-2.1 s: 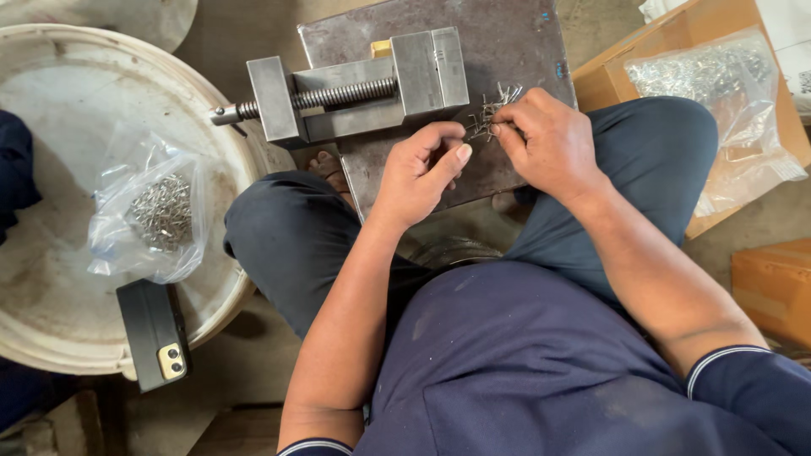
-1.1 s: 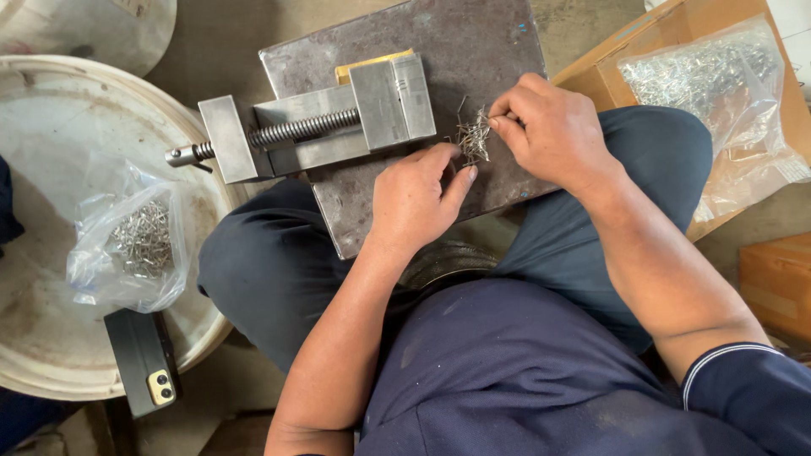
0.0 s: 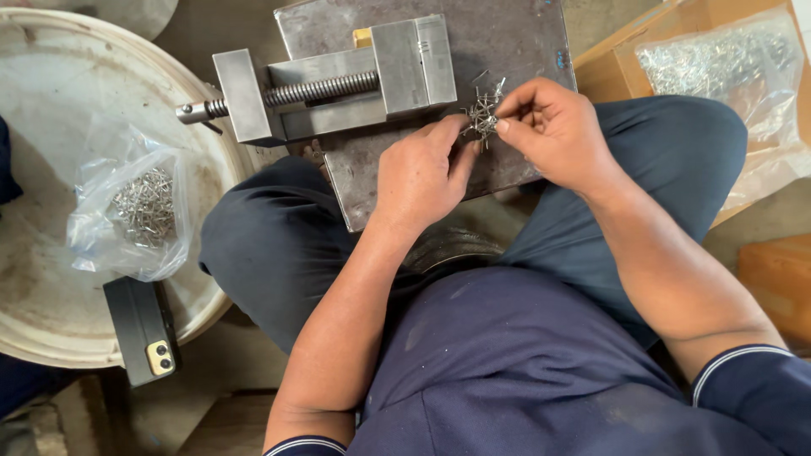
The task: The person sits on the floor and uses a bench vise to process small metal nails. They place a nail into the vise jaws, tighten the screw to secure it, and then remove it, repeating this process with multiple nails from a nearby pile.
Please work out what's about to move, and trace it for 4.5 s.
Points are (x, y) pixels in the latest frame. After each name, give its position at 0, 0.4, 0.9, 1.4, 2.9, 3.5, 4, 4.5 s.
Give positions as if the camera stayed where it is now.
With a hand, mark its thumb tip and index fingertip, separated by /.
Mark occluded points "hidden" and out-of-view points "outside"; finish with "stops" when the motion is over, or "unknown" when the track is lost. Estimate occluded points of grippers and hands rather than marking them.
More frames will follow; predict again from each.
small metal nail: (495, 119) (482, 121) (476, 123) (480, 120) hidden hidden hidden hidden
small metal nail: hidden hidden hidden hidden (497, 128) (491, 140) (479, 130) (479, 128)
left hand: (475, 146)/(467, 121) (475, 146)/(473, 126) (475, 137)/(474, 126) (466, 147)/(470, 119) (443, 135)/(441, 126) (477, 154)/(471, 125) (477, 153)/(473, 146) (483, 147)/(473, 145)
right hand: (499, 126)/(503, 113) (495, 125)/(499, 107) (485, 130)/(486, 117) (489, 133)/(488, 115) (508, 130)/(505, 114) (499, 136)/(496, 137) (498, 126)/(494, 128) (496, 124)/(494, 121)

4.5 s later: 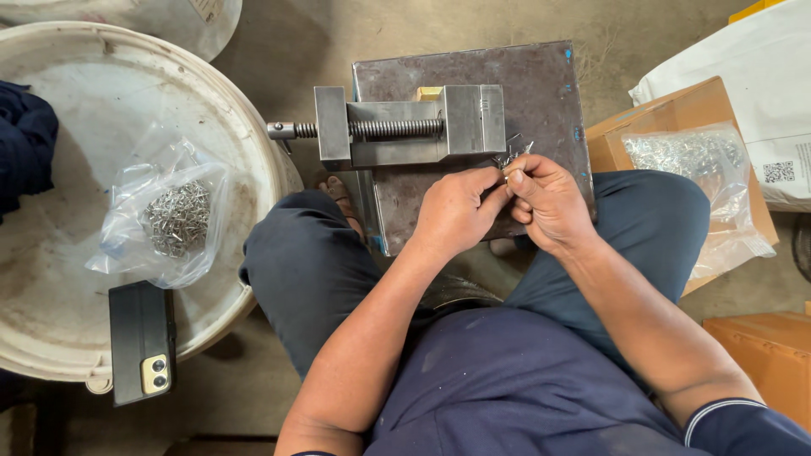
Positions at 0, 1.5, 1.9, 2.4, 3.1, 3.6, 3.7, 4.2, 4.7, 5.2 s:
small metal nail: (504, 175) (495, 94) hidden hidden hidden hidden hidden hidden hidden hidden
small metal nail: hidden hidden (504, 184) (493, 178) (500, 186) (508, 121) (497, 103) (484, 100) hidden hidden
left hand: (511, 189)/(500, 187) (485, 184)/(470, 186) (469, 180)/(465, 178) (486, 183)/(474, 162) (504, 197)/(501, 199) (501, 197)/(490, 175) (500, 198)/(492, 177) (498, 200)/(489, 179) (488, 190)/(481, 173) (494, 193)/(485, 175)
right hand: (517, 174)/(513, 172) (512, 96)/(510, 90) (513, 187)/(514, 180) (502, 178)/(501, 173) (509, 186)/(505, 185) (520, 120)/(525, 116) (508, 102)/(512, 96) (496, 100)/(493, 91) (541, 148)/(540, 140) (524, 148)/(527, 147)

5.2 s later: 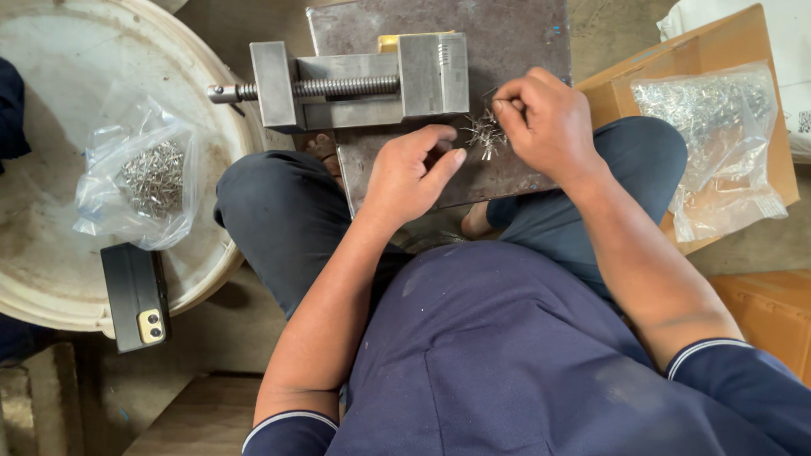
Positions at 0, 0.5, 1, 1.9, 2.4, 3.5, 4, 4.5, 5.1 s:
small metal nail: (490, 100) (459, 139) (460, 144) (446, 62) hidden hidden hidden hidden hidden
small metal nail: hidden hidden hidden hidden hidden (458, 154) (446, 70) (442, 63) (445, 52)
left hand: (461, 154)/(453, 134) (457, 154)/(456, 138) (459, 152)/(456, 141) (464, 159)/(459, 133) (457, 154)/(451, 134) (451, 147)/(444, 172) (450, 139)/(449, 146) (454, 144)/(450, 146) (448, 154)/(436, 153)
right hand: (497, 101)/(500, 100) (467, 142)/(468, 138) (470, 143)/(473, 138) (459, 64)/(459, 58) (528, 119)/(529, 111) (465, 161)/(469, 149) (457, 66)/(465, 65) (451, 57)/(456, 54) (456, 46)/(461, 43)

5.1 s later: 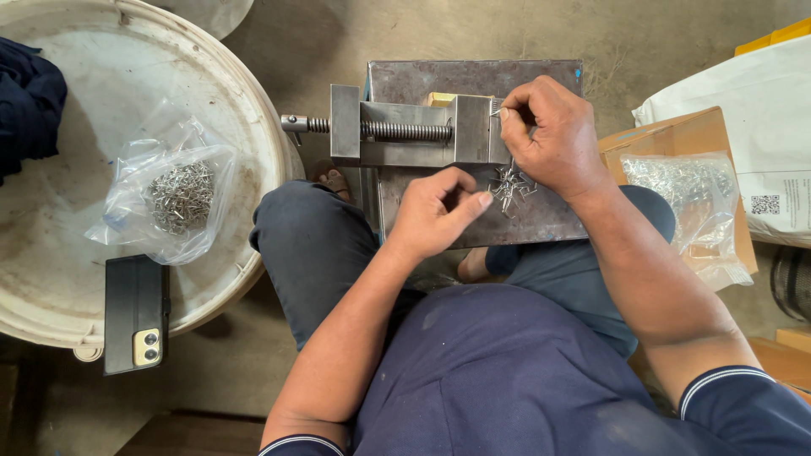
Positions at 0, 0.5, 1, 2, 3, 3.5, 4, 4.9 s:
small metal nail: hidden hidden hidden (492, 192) (496, 112) hidden hidden hidden
small metal nail: hidden hidden hidden hidden hidden hidden (518, 199) (509, 216)
left hand: (486, 198)/(472, 196) (497, 210)/(479, 206) (490, 201)/(480, 197) (493, 208)/(490, 185) (496, 207)/(489, 190) (488, 196)/(484, 186) (483, 193)/(482, 185) (490, 206)/(488, 189)
right hand: (506, 110)/(510, 108) (504, 110)/(508, 109) (518, 124)/(513, 117) (512, 186)/(509, 190) (506, 107)/(510, 104) (540, 151)/(545, 138) (525, 204)/(527, 198) (513, 217)/(514, 212)

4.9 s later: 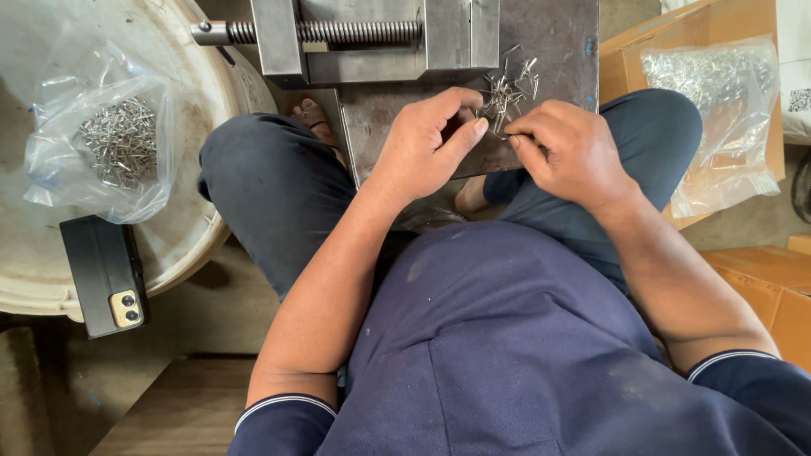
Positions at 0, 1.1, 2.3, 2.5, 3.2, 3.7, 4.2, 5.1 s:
small metal nail: (506, 136) (484, 116) (474, 16) (469, 17) hidden hidden hidden hidden
left hand: (480, 125)/(477, 104) (477, 120)/(478, 139) (492, 141)/(485, 123) (492, 142)/(486, 122) (225, 17)/outside (213, 11)/(224, 5) stops
right hand: (511, 136)/(512, 129) (493, 125)/(492, 112) (488, 15)/(488, 7) (483, 17)/(480, 8) (558, 94)/(562, 85) (552, 97)/(555, 85) (545, 98)/(551, 83) (541, 100)/(549, 84)

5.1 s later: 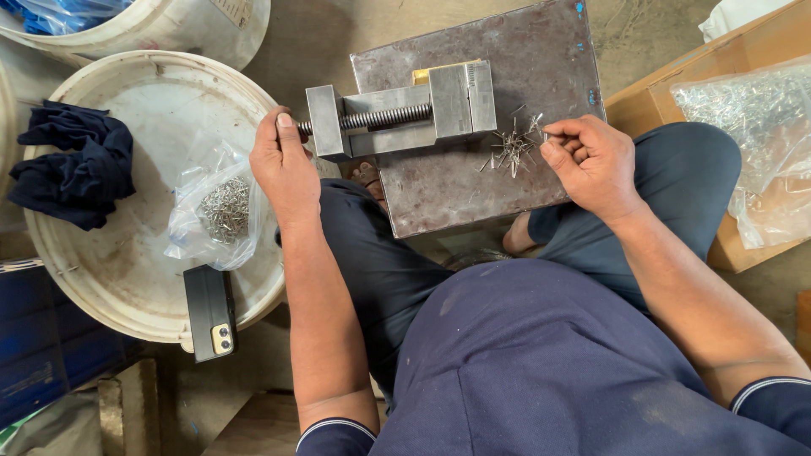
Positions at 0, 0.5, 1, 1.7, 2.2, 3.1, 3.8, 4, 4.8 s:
small metal nail: hidden (506, 164) (475, 172) (466, 169) (468, 182) (454, 96) hidden hidden hidden
left hand: (285, 116)/(293, 107) (308, 161)/(297, 152) (427, 166)/(424, 164) (461, 175)/(471, 188) (464, 185)/(468, 206) (467, 184)/(467, 185) (467, 181)/(466, 181) (457, 176)/(458, 178) (463, 177)/(465, 171)
right hand: (545, 144)/(550, 130) (514, 166)/(517, 159) (475, 174)/(474, 167) (477, 170)/(474, 163) (473, 180)/(473, 172) (460, 92)/(462, 89) (471, 92)/(467, 84) (494, 130)/(494, 127) (490, 167)/(494, 165)

